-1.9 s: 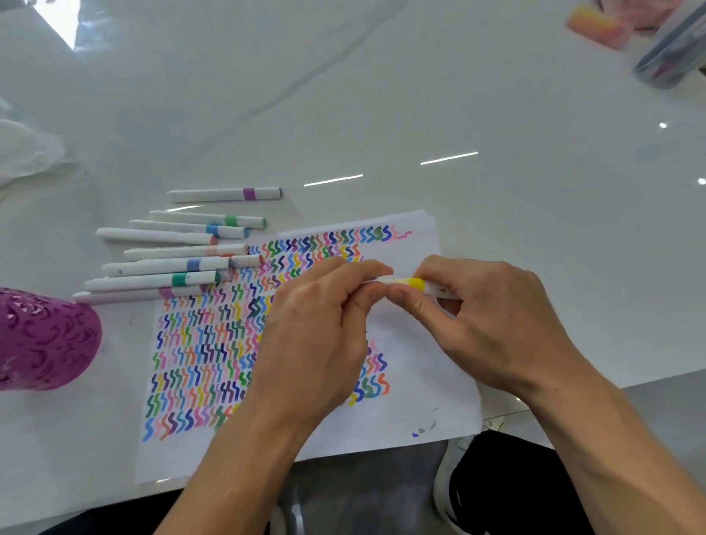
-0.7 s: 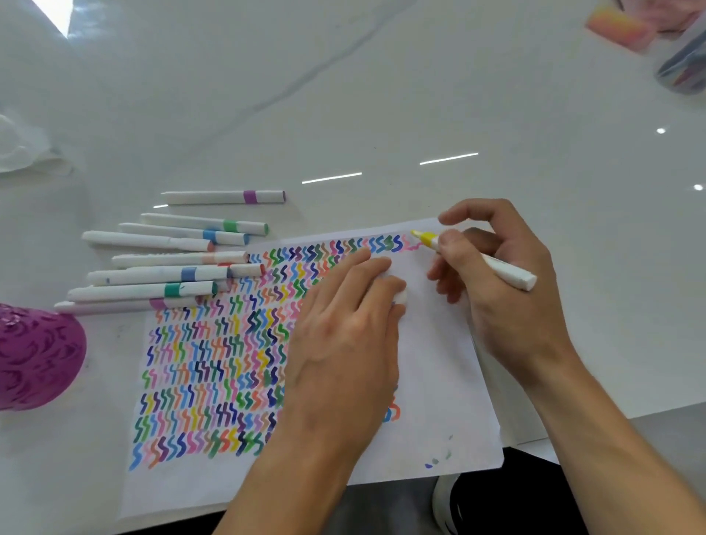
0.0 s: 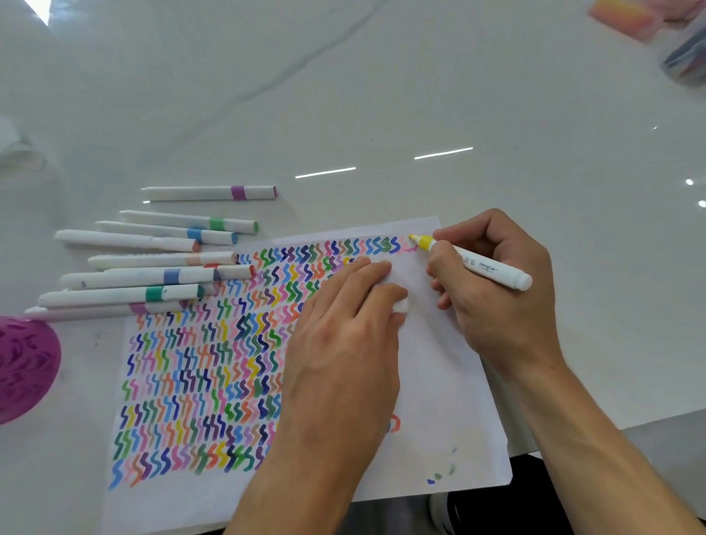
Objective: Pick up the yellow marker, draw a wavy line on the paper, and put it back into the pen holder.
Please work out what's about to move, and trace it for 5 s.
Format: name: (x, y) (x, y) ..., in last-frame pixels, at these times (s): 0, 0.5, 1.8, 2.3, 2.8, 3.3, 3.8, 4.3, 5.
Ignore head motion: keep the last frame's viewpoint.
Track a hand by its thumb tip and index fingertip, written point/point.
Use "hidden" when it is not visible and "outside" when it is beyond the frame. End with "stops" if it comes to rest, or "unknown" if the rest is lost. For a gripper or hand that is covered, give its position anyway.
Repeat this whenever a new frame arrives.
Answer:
white marker with yellow band: (474, 263) (478, 267) (512, 255) (420, 287) (369, 282) (353, 306) (113, 299) outside hidden
white cap of yellow marker: (399, 304) (400, 304) (360, 292) (312, 318) (283, 332) (264, 350) (52, 319) hidden hidden
left hand: (392, 316)/(399, 297) (391, 313)/(396, 294) (363, 295)/(368, 269) (319, 321)/(336, 297) (282, 327)/(310, 325) (267, 340)/(291, 335) (92, 316)/(72, 289) unknown
right hand: (438, 240)/(436, 241) (441, 249)/(439, 250) (459, 239)/(445, 235) (372, 289)/(367, 291) (334, 293)/(323, 288) (315, 312)/(298, 311) (297, 286)/(292, 263) (313, 273)/(306, 262) (318, 267)/(304, 257)

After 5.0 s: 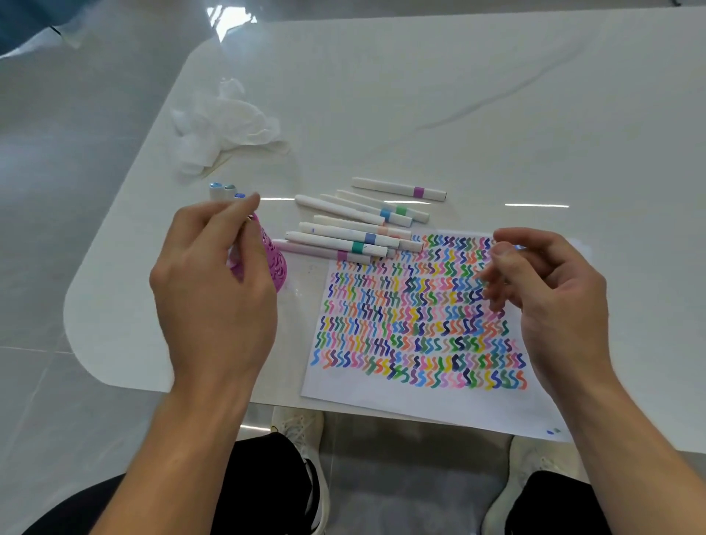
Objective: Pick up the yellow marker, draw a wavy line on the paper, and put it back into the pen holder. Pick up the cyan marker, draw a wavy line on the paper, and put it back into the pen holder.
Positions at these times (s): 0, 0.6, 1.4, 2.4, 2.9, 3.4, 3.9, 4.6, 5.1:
white marker with cyan band: (335, 245) (335, 245) hidden (489, 248) (521, 291) (537, 304) (547, 305) (590, 261) (616, 278)
white cap of cyan marker: (376, 250) (376, 250) hidden (505, 233) (508, 283) (527, 291) (523, 283) (512, 277) (534, 302)
left hand: (247, 223)/(251, 191) (307, 214)/(314, 187) (381, 243)/(382, 240) (491, 227)/(519, 206) (520, 285)/(528, 271) (519, 288)/(535, 282) (522, 281)/(537, 270) (518, 281)/(526, 262) (530, 304)/(534, 294)
right hand: (502, 245)/(495, 235) (525, 249)/(518, 239) (557, 251)/(551, 237) (516, 264)/(510, 242) (524, 293)/(532, 278) (545, 292)/(562, 313) (543, 285)/(588, 320) (603, 259)/(609, 226) (600, 246)/(606, 244)

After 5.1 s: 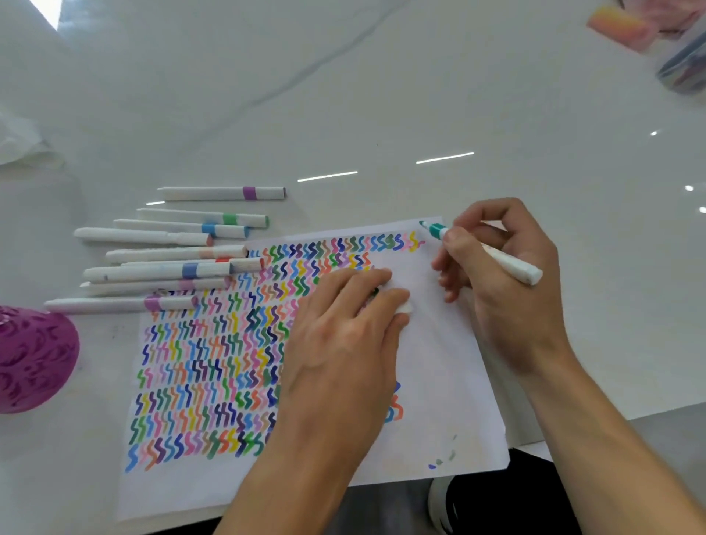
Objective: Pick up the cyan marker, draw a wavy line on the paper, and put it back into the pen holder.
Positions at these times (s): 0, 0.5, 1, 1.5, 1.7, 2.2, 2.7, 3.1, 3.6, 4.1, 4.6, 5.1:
white marker with cyan band: (483, 254) (484, 262) (484, 265) (493, 270) (513, 264) (511, 253) (473, 284) (435, 281) (391, 286) (369, 292) (292, 289) outside
white cap of cyan marker: (402, 306) (401, 305) (397, 304) (398, 302) (398, 302) (372, 292) (320, 308) (315, 321) (298, 325) (287, 325) (218, 316) outside
left hand: (394, 312)/(399, 297) (399, 307)/(401, 295) (383, 308)/(393, 294) (392, 304)/(399, 290) (394, 306)/(396, 291) (377, 296)/(383, 275) (315, 314)/(336, 300) (310, 325)/(335, 317) (288, 321)/(316, 320) (277, 321)/(300, 327) (225, 316)/(231, 297) outside
right hand: (451, 230)/(458, 226) (449, 236)/(462, 248) (446, 246)/(460, 253) (451, 251)/(466, 258) (477, 234)/(492, 240) (465, 237)/(446, 229) (428, 268)/(413, 274) (383, 279)/(373, 286) (342, 286)/(340, 293) (321, 295)/(312, 302) (292, 289)/(286, 293) (313, 275)/(314, 279)

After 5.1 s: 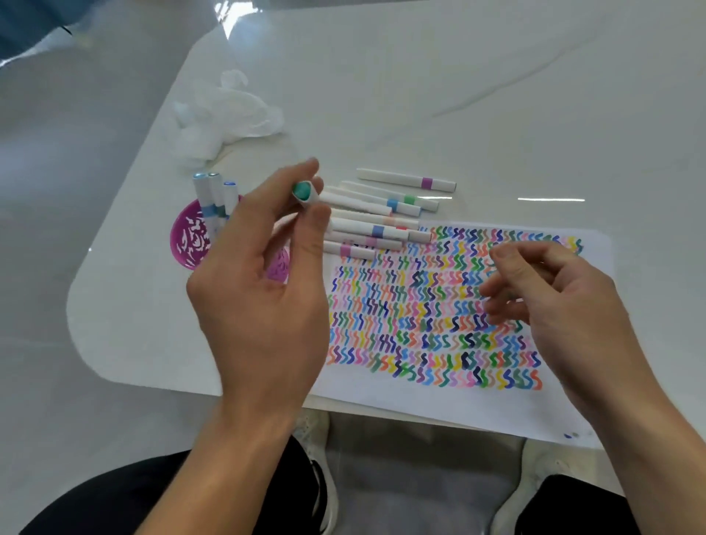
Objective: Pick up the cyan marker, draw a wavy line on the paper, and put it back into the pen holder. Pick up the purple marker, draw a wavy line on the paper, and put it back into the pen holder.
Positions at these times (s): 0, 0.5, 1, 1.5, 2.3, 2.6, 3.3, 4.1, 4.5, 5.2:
white marker with cyan band: (308, 196) (226, 188) (240, 224) stops
white marker with light purple band: (340, 250) (340, 250) (340, 250) (340, 250) (340, 250) (339, 253) (429, 272) (558, 300) (569, 314) (645, 267)
white cap of cyan marker: (303, 193) (224, 182) (242, 217) stops
white cap of light purple marker: (363, 254) (363, 254) (363, 254) (363, 254) (376, 259) (381, 261) (439, 274) (516, 291) (522, 302) (514, 269)
left hand: (309, 203)/(301, 165) (216, 194)/(206, 140) (251, 219)/(243, 193) (299, 220)/(294, 175) (370, 261)/(374, 246) (372, 262)/(383, 248) (506, 254)/(547, 230) (508, 294)/(525, 275) (495, 304)/(524, 289) (528, 268)/(524, 255)
right hand: (505, 243)/(494, 250) (495, 261)/(490, 266) (526, 236)/(509, 245) (533, 238)/(519, 246) (568, 249)/(552, 258) (565, 253)/(552, 265) (530, 267)/(540, 229) (536, 297)/(537, 305) (548, 297)/(563, 325) (648, 260)/(618, 244)

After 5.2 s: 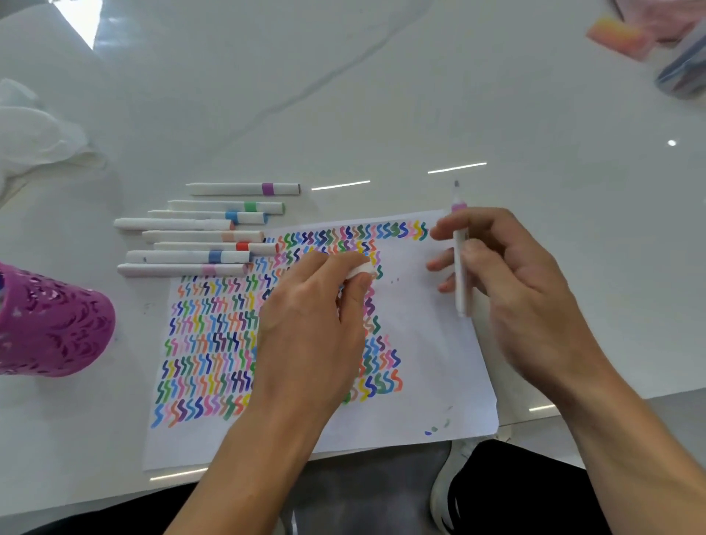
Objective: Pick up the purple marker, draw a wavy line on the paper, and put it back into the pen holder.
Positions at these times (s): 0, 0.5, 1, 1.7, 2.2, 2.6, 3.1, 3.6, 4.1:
white marker with light purple band: (461, 252) (492, 224) (475, 237) (481, 242) (491, 241) (475, 228) (413, 238) (396, 242) (372, 255)
white cap of light purple marker: (362, 270) (378, 272) (382, 273) (380, 273) (381, 271) (360, 269) (334, 268) (321, 280) (318, 289)
left hand: (367, 270)/(366, 254) (376, 274)/(376, 259) (376, 274)/(376, 259) (375, 275)/(373, 258) (376, 275)/(374, 259) (357, 273)/(352, 256) (330, 266)/(348, 255) (313, 276)/(342, 285) (312, 281)/(340, 290)
right hand: (468, 242)/(440, 231) (484, 197)/(449, 217) (456, 223)/(465, 234) (449, 229)/(462, 241) (463, 228)/(474, 237) (461, 217)/(465, 202) (400, 227)/(389, 215) (387, 237)/(370, 242) (360, 248)/(345, 261)

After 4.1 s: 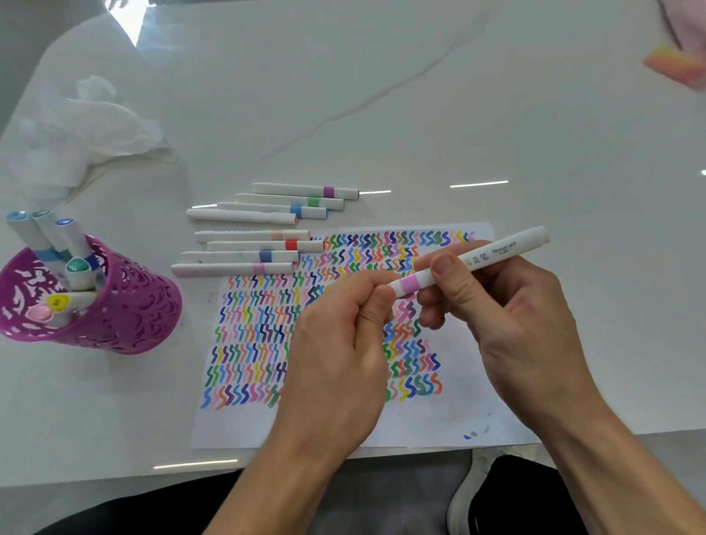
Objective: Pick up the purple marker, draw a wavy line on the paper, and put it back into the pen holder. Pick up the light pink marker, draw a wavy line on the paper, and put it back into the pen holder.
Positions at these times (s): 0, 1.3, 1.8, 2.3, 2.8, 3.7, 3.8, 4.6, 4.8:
white marker with light purple band: (469, 261) (23, 250) (62, 234) (77, 261) (88, 284) stops
white marker with light pink band: (233, 269) (233, 269) (233, 269) (233, 269) (234, 267) (395, 252) (413, 250) (466, 293) (471, 306)
white cap of light purple marker: (394, 290) outside (54, 234) (70, 262) (84, 284) (84, 284) (84, 284) (84, 284) hidden
white cap of light pink marker: (279, 268) (279, 268) (279, 268) (279, 268) (284, 267) (400, 252) (413, 250) (429, 281) (438, 295)
left hand: (388, 282)/(413, 293) outside (42, 245)/(30, 182) (135, 257)/(108, 200) (267, 275)/(267, 243) (376, 258)/(401, 230) (394, 255)/(417, 231) (440, 278)/(447, 268) (441, 288)/(456, 279)
right hand: (446, 254)/(421, 266) (419, 258)/(412, 257) (419, 253)/(409, 251) (421, 256)/(408, 251) (452, 250)/(440, 251) (459, 255)/(450, 255) (452, 261)/(444, 256) (450, 288)/(449, 295) (451, 297)/(459, 311)

